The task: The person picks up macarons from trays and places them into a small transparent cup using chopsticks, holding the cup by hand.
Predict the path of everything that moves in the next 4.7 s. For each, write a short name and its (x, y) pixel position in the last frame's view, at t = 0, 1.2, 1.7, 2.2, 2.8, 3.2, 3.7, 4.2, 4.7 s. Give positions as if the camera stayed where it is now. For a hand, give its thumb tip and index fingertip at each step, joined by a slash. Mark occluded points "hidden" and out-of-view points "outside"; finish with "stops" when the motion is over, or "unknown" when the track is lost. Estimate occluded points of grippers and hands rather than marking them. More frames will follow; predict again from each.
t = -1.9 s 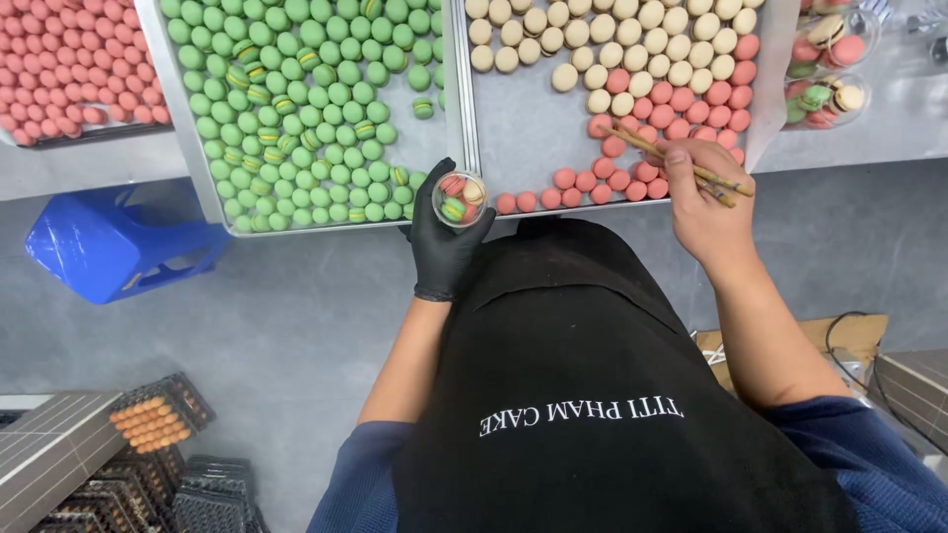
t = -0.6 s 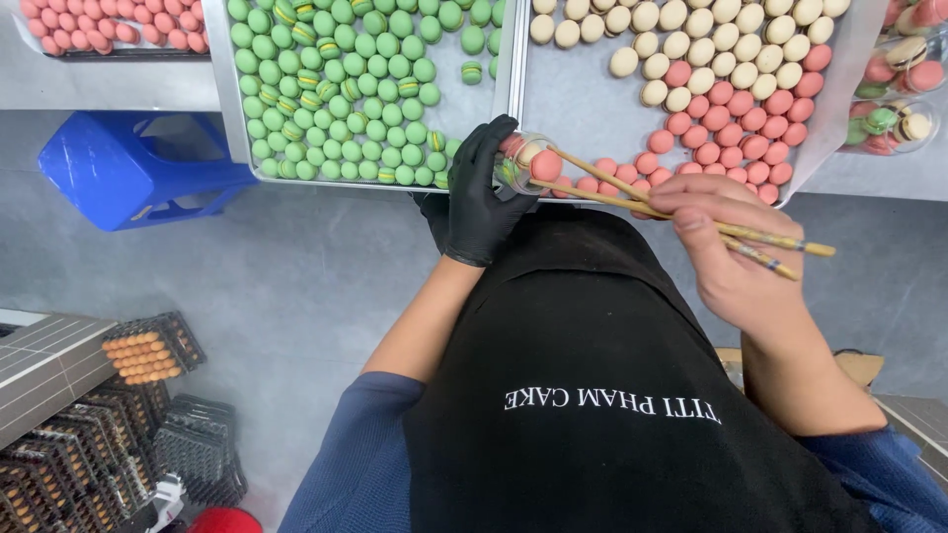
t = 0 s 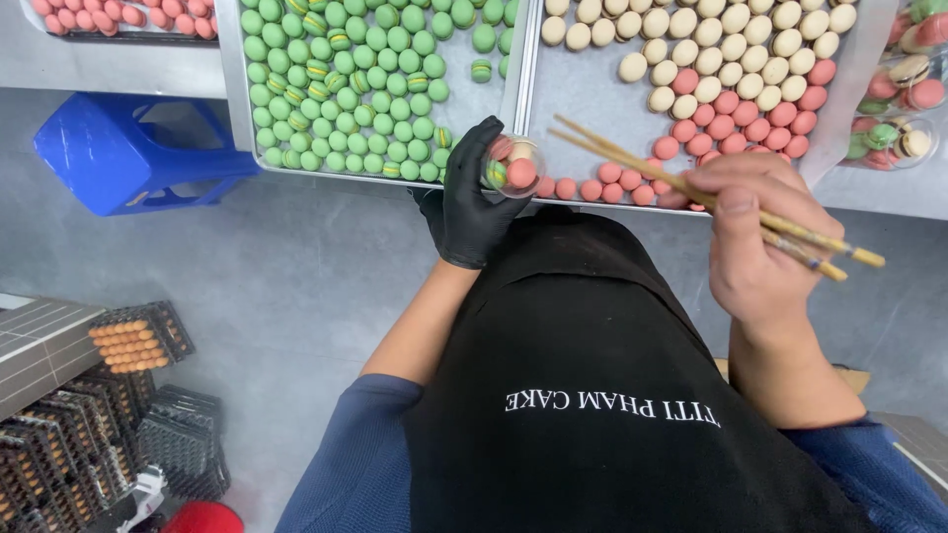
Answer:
pair of wooden chopsticks: (711, 198) (547, 165) (563, 213) (650, 155) (652, 116) (694, 147) (667, 204) (725, 202) (835, 219)
small clear plastic cup: (512, 166) (445, 159) (457, 152) (466, 153) (491, 157) (502, 151) (507, 155) (527, 136) (544, 111)
pink macaron: (521, 173) (458, 158) (471, 157) (477, 161) (497, 165) (509, 158) (518, 161) (537, 146) (548, 123)
green macaron: (481, 70) (415, 131) (433, 137) (468, 137) (491, 141) (503, 134) (510, 133) (533, 117) (554, 98)
cream macaron: (633, 67) (633, 67) (633, 67) (633, 67) (609, 65) (574, 102) (507, 156) (522, 135) (521, 109)
left hand: (535, 184)/(493, 127) (471, 172)/(418, 124) (482, 172)/(432, 119) (490, 172)/(440, 121) (510, 176)/(467, 120) (518, 173)/(478, 116) (529, 175)/(483, 113) (545, 164)/(515, 96) (560, 145)/(547, 74)
right hand: (731, 184)/(696, 176) (554, 171)/(540, 163) (555, 224)/(543, 208) (637, 158)/(629, 153) (649, 113)/(646, 109) (743, 137)/(706, 137) (705, 199)/(671, 193) (774, 206)/(736, 196) (931, 243)/(854, 230)

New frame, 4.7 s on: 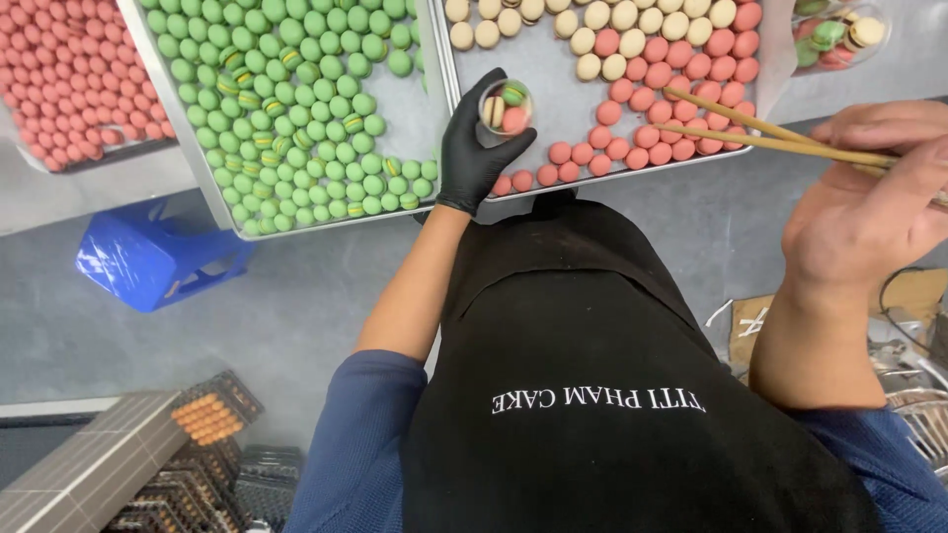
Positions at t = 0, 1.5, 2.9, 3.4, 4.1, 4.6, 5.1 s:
pair of wooden chopsticks: (807, 145) (674, 109) (560, 163) (562, 155) (618, 92) (610, 137) (663, 173)
small clear plastic cup: (505, 110) (514, 132) (442, 184) (428, 188) (435, 184) (445, 173) (450, 166)
pink macaron: (514, 120) (523, 139) (458, 186) (447, 187) (453, 182) (460, 176) (467, 172)
green macaron: (512, 95) (521, 115) (443, 169) (429, 174) (433, 169) (445, 156) (451, 150)
cream macaron: (493, 111) (500, 131) (431, 182) (417, 186) (424, 181) (432, 173) (437, 164)
green macaron: hidden hidden (493, 110) (493, 110) (505, 109) (462, 172) (469, 164)
left hand: (530, 137)/(498, 75) (534, 147)/(500, 95) (476, 194)/(425, 147) (464, 196)/(411, 152) (467, 193)/(419, 144) (472, 187)/(429, 135) (485, 181)/(436, 125)
right hand: (911, 147)/(833, 151) (674, 102)/(668, 104) (558, 170)/(553, 158) (556, 160)/(551, 150) (612, 80)/(609, 82) (643, 115)/(622, 119) (697, 157)/(663, 168)

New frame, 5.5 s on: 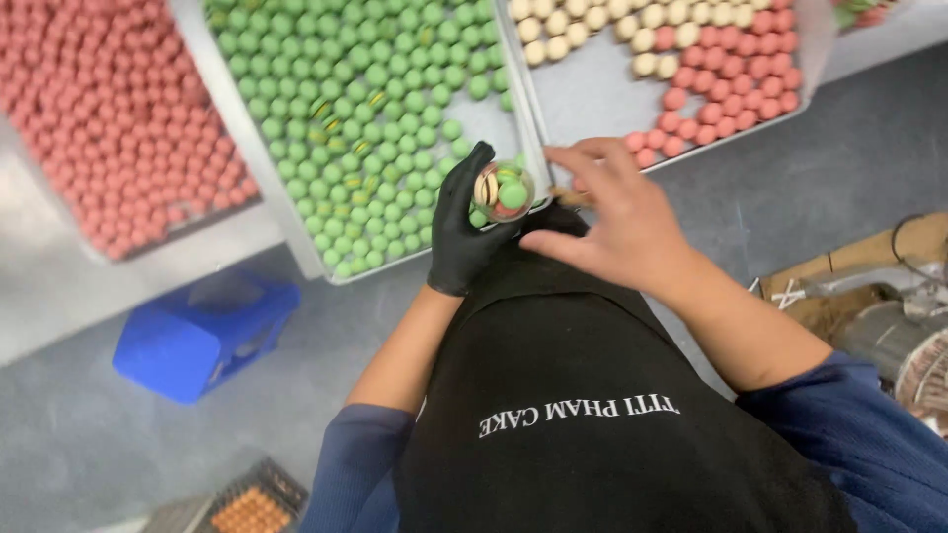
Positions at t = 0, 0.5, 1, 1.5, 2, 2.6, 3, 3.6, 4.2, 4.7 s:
pair of wooden chopsticks: (575, 194) (766, 125) (923, 69) (870, 125) (892, 66) outside (648, 182) (568, 62) (542, 40) (588, 31)
small clear plastic cup: (502, 192) (755, 163) (855, 31) (784, 94) (789, 55) stops
small clear plastic cup: hidden hidden hidden hidden hidden hidden (580, 177) (483, 220) (476, 212) (473, 188)
pink macaron: (505, 209) (758, 177) hidden hidden hidden hidden hidden hidden hidden hidden
green macaron: (508, 176) (784, 151) (881, 17) (796, 79) (794, 43) stops
cream macaron: (486, 190) (752, 150) (856, 18) (770, 89) (767, 53) stops
green macaron: (512, 194) (795, 174) (878, 28) (786, 105) (796, 68) stops
cream macaron: (603, 24) (603, 24) (603, 24) (603, 24) (603, 24) (603, 24) (603, 24) (603, 24) (485, 76) (462, 110)
left hand: (521, 217)/(483, 154) (701, 202)/(733, 105) (613, 182)/(601, 124) (600, 184)/(578, 131) (588, 194)/(567, 145) (593, 195)/(554, 145) (592, 203)/(548, 150) (513, 221)/(455, 194) (505, 223)/(451, 195) (494, 208)/(440, 184)
right hand: (533, 236)/(549, 154) (754, 182)/(822, 135) (847, 46)/(905, 5) (769, 126)/(810, 64) (782, 82)/outside outside (626, 191)/(626, 189) (541, 66)/(543, 65) (518, 45)/(525, 44) (566, 15)/(557, 33)

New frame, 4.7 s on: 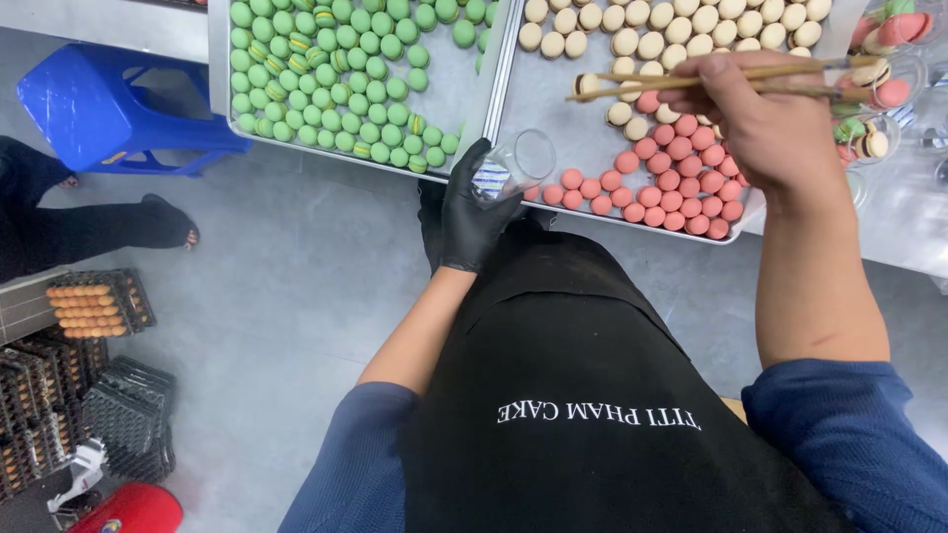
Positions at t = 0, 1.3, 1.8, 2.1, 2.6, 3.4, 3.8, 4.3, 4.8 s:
pair of wooden chopsticks: (718, 83) (727, 184) (691, 189) (712, 171) (722, 197) (611, 147) (471, 134) (477, 136) (539, 160)
small clear plastic cup: (512, 164) (519, 171) (527, 176) (534, 181) (551, 171) (470, 176) (405, 192) (400, 193) (413, 169)
cream macaron: (587, 87) (510, 173) (515, 179) (520, 184) (533, 177) (472, 190) (407, 198) (398, 199) (407, 180)
pink macaron: (646, 148) (646, 148) (646, 148) (635, 148) (583, 169) (480, 168) (426, 179) (423, 179) (439, 158)
green macaron: (416, 124) (416, 124) (416, 124) (416, 124) (416, 124) (416, 124) (416, 124) (426, 127) (442, 151)
left hand: (521, 193)/(483, 143) (521, 189)/(486, 134) (529, 196)/(496, 138) (532, 201)/(502, 142) (544, 186)/(519, 136) (485, 200)/(436, 154) (420, 211)/(371, 177) (412, 210)/(365, 175) (425, 193)/(373, 150)
right hand: (712, 56)/(686, 67) (732, 162)/(712, 174) (672, 186)/(672, 176) (696, 167)/(691, 163) (750, 181)/(717, 183) (618, 128)/(597, 131) (471, 112)/(460, 123) (475, 117)/(468, 116) (565, 136)/(539, 142)

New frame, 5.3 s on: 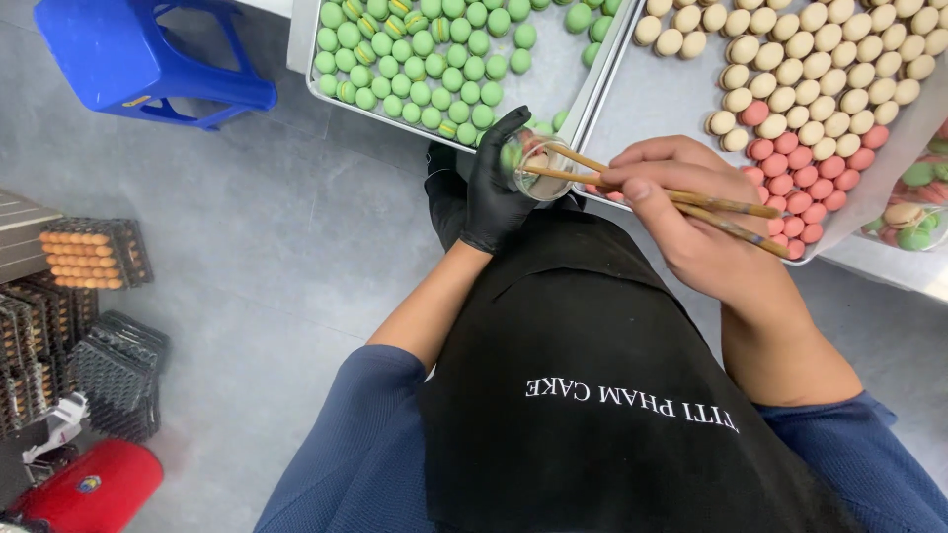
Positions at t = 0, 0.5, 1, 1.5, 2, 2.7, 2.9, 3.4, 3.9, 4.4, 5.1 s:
pair of wooden chopsticks: (652, 191) (829, 163) (751, 168) (782, 140) (794, 114) (829, 229) (776, 235) (817, 226) (757, 258) (771, 238) (762, 220)
small clear plastic cup: (538, 164) (535, 146) (579, 168) (593, 164) (590, 163) (636, 158) (639, 176) (604, 162) (591, 160) stops
cream macaron: (536, 163) (554, 157) (591, 160) (601, 153) (593, 151) (632, 176) (642, 182) (616, 178) (602, 175) stops
pink macaron: (530, 145) (548, 133) (590, 131) (601, 123) (593, 125) (631, 143) (647, 157) (618, 154) (603, 153) stops
green macaron: (512, 155) (530, 155) (560, 156) (567, 146) (559, 146) (599, 160) (595, 166) (588, 180) (573, 177) stops
cream macaron: (692, 44) (692, 44) (692, 44) (692, 44) (771, 91) (706, 162) (625, 168) (591, 161) (577, 161) stops
left hand: (563, 186)/(522, 116) (576, 174)/(552, 117) (606, 185)/(595, 102) (609, 175)/(608, 94) (598, 179)/(601, 97) (639, 195)/(630, 112) (655, 213)/(645, 133) (628, 202)/(617, 140) (620, 197)/(603, 137) stops
right hand: (632, 178)/(610, 183) (898, 152)/(844, 187) (742, 145)/(737, 153) (770, 135)/(767, 134) (786, 100)/(778, 111) (822, 211)/(801, 204) (742, 223)/(737, 210) (811, 208)/(803, 215) (737, 266)/(741, 247) (753, 244)/(750, 231) (750, 224)/(746, 210)

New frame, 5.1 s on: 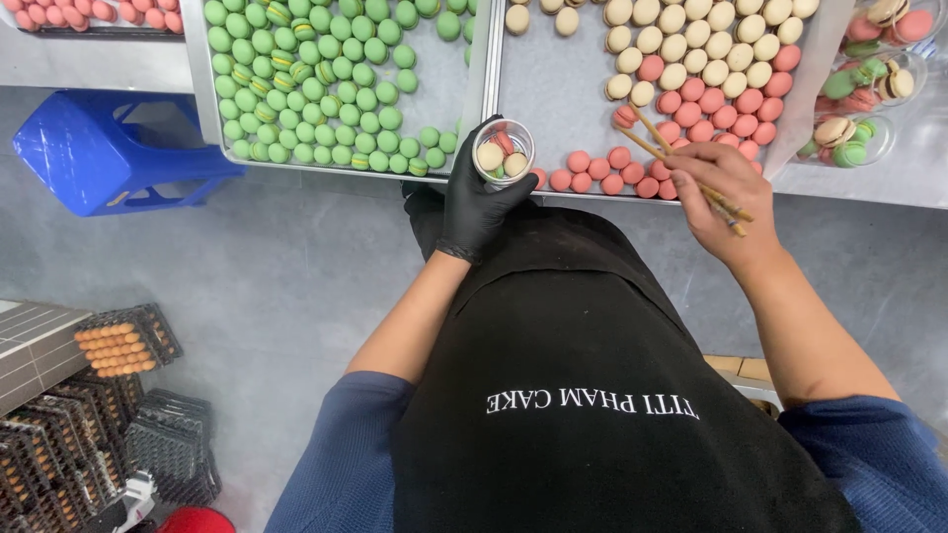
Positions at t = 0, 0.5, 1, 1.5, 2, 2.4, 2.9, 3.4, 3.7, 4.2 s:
pair of wooden chopsticks: (683, 169) (688, 183) (645, 175) (576, 182) (513, 207) (510, 100) (421, 107) (444, 51) (477, 30) (456, 3)
small clear plastic cup: (502, 151) (524, 160) (520, 165) (512, 163) (500, 164) (437, 177) (372, 185) (373, 177) (384, 161) (380, 164)
pink macaron: (504, 142) (519, 144) (502, 140) (489, 137) (477, 139) (423, 155) (363, 173) (362, 166) (374, 152) (370, 155)
cream macaron: (490, 155) (506, 157) (493, 161) (480, 161) (466, 163) (413, 180) (350, 193) (351, 185) (364, 170) (359, 174)
pink macaron: (627, 116) (494, 173) (398, 198) (325, 218) (448, 182) (395, 188) (315, 203) (311, 195) (330, 177) (321, 175)
green macaron: hidden hidden hidden hidden hidden hidden (348, 53) (365, 29) stops
left hand: (540, 181)/(507, 126) (546, 183)/(507, 117) (543, 186)/(495, 112) (520, 176)/(480, 114) (508, 172)/(465, 115) (465, 188)/(407, 139) (404, 186)/(343, 156) (408, 179)/(345, 147) (416, 170)/(355, 135) (413, 171)/(355, 137)
right hand: (672, 176)/(664, 163) (702, 167)/(681, 168) (609, 173)/(597, 166) (545, 202)/(529, 179) (491, 216)/(474, 194) (487, 84)/(479, 84) (426, 126)/(410, 114) (437, 65)/(425, 57) (473, 18)/(466, 19) outside

